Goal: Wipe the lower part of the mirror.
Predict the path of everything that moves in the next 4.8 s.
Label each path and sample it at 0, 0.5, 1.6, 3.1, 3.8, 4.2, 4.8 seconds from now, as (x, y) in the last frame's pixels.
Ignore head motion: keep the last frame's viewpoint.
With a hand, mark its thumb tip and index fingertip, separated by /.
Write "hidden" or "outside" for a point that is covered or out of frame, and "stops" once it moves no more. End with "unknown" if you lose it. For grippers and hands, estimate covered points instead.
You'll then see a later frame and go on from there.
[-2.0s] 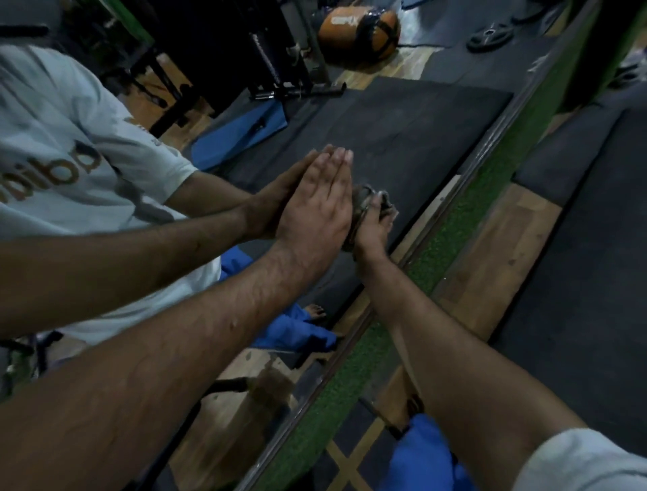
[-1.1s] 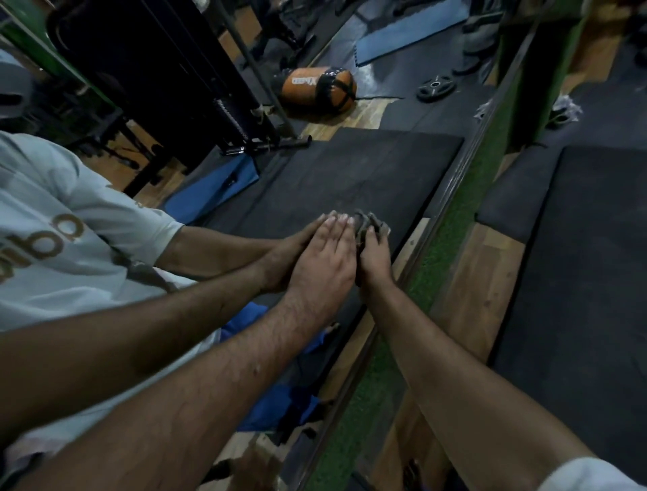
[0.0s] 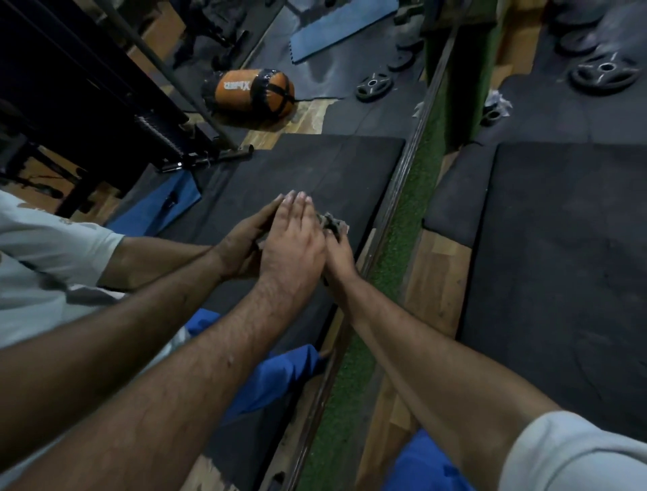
grey cleaning cloth: (334, 226) (348, 170) (378, 122) (419, 47) outside outside outside
left hand: (319, 239)/(314, 197) (334, 195)/(334, 150) (379, 103)/(382, 61) outside outside unknown
right hand: (319, 226)/(327, 219) (340, 174)/(351, 164) (368, 116)/(368, 124) (414, 43)/(418, 47) outside unknown

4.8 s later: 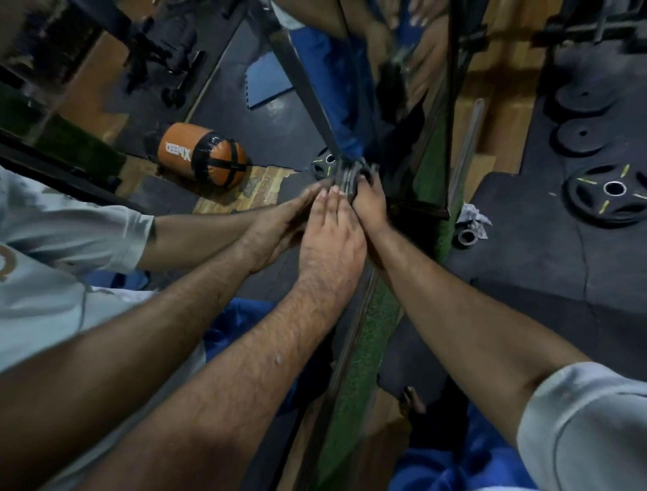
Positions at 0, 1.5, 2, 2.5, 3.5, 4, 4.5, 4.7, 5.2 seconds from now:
grey cleaning cloth: (359, 177) (352, 260) (348, 267) (341, 306) (324, 344) (316, 380) (297, 420) (282, 440) outside
left hand: (351, 232)/(346, 188) (338, 292)/(335, 247) (328, 289)/(326, 247) (312, 384)/(307, 347) (310, 447)/(302, 409) unknown
right hand: (358, 180)/(359, 176) (351, 262)/(357, 247) (331, 284)/(340, 262) (334, 301)/(342, 284) (318, 345)/(328, 323) (309, 380)/(320, 358) (289, 425)/(298, 398) (275, 456)/(292, 419) outside/(279, 456)

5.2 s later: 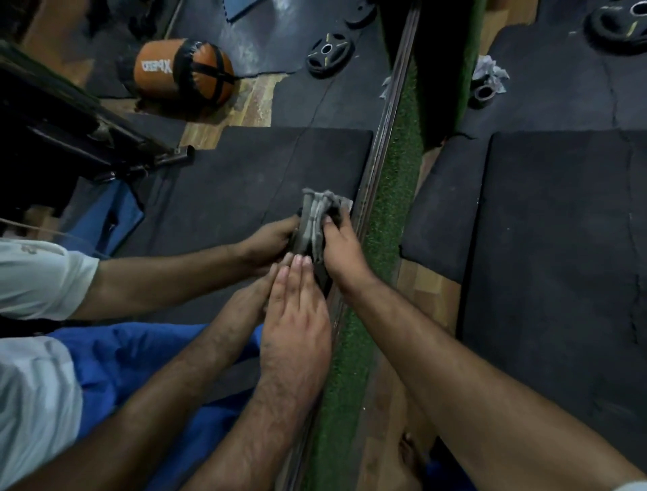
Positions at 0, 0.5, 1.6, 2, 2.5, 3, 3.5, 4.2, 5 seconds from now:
grey cleaning cloth: (328, 220) (295, 275) (260, 390) (249, 418) (265, 459) outside outside outside outside
left hand: (327, 303)/(309, 259) (316, 370)/(302, 320) outside/(251, 471) outside outside outside outside outside outside
right hand: (314, 211)/(328, 198) (288, 282)/(305, 247) (245, 397)/(270, 348) (240, 435)/(265, 381) (251, 478)/(272, 420) outside outside outside outside

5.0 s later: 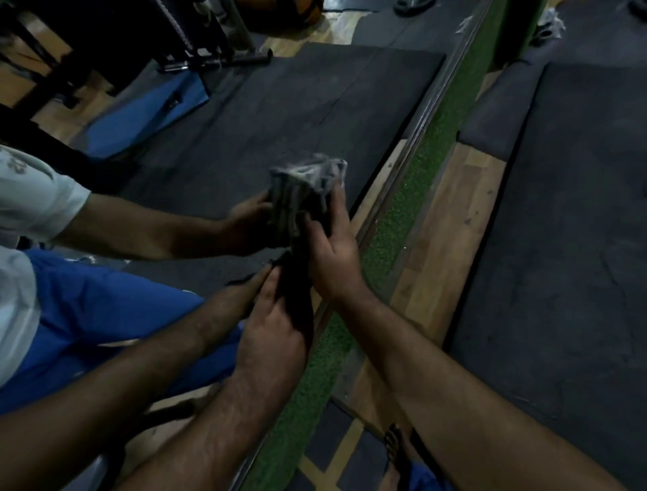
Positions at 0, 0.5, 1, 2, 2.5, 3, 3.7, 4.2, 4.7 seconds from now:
grey cleaning cloth: (315, 194) (304, 258) (280, 311) (203, 457) (177, 485) outside outside outside outside
left hand: (305, 318)/(302, 267) (288, 356)/(281, 311) (247, 423)/(240, 371) outside outside outside outside outside outside
right hand: (304, 207)/(332, 170) (289, 267)/(314, 233) (270, 323)/(291, 283) outside/(229, 420) outside/(201, 453) outside outside outside outside

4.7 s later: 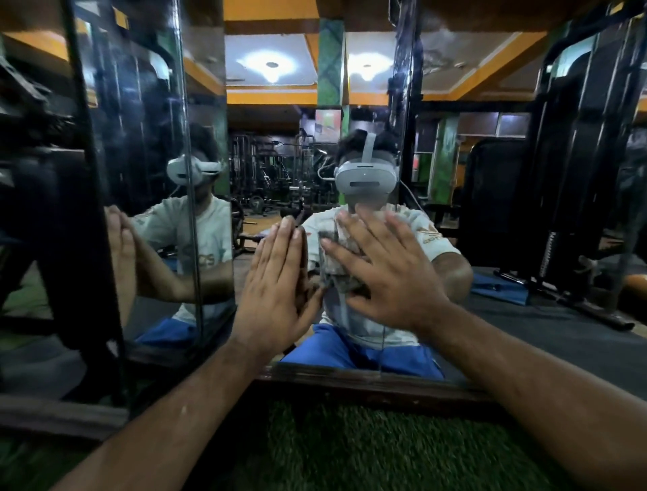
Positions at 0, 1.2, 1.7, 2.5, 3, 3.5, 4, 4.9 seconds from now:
grey cleaning cloth: (354, 258) (262, 239) (225, 257) (262, 323) (291, 330) (285, 299) (305, 305) (328, 331)
left hand: (319, 282)/(293, 230) (182, 286)/(179, 230) (191, 298)/(192, 246) (213, 332)/(213, 285) (252, 327)/(240, 290) (258, 334)/(230, 300) (253, 334)/(229, 300) (283, 323)/(283, 282)
right hand: (345, 277)/(333, 223) (257, 275)/(248, 221) (219, 284)/(207, 247) (263, 354)/(248, 318) (302, 363)/(276, 325) (299, 307)/(269, 273) (304, 312)/(282, 268) (344, 357)/(311, 317)

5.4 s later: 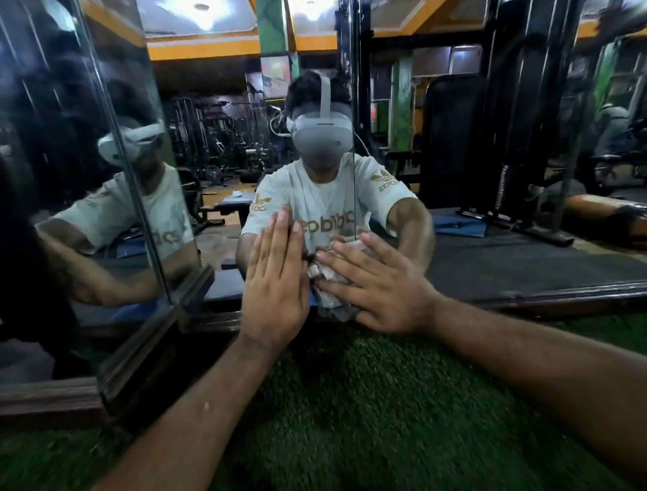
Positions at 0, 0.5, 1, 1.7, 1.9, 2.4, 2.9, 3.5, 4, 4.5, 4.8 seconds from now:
grey cleaning cloth: (339, 275) (372, 277) (416, 222) (421, 283) (436, 256) (467, 196) (449, 196) (531, 226) (513, 178) (534, 264) (568, 249)
left hand: (299, 260)/(289, 221) (340, 268)/(331, 231) (367, 264)/(364, 224) (374, 271)/(377, 233) (381, 269)/(391, 231) (396, 249)/(401, 210) (411, 241)/(410, 200) (453, 254)/(465, 215) (472, 233)/(475, 195) (509, 247)/(510, 210) (538, 250)/(532, 215)
right hand: (350, 297)/(319, 267) (378, 287)/(347, 263) (421, 238)/(400, 203) (427, 297)/(407, 263) (441, 270)/(424, 231) (460, 225)/(478, 171) (447, 217)/(448, 181) (518, 253)/(545, 204) (508, 201)/(523, 154) (548, 270)/(518, 244) (577, 256)/(559, 224)

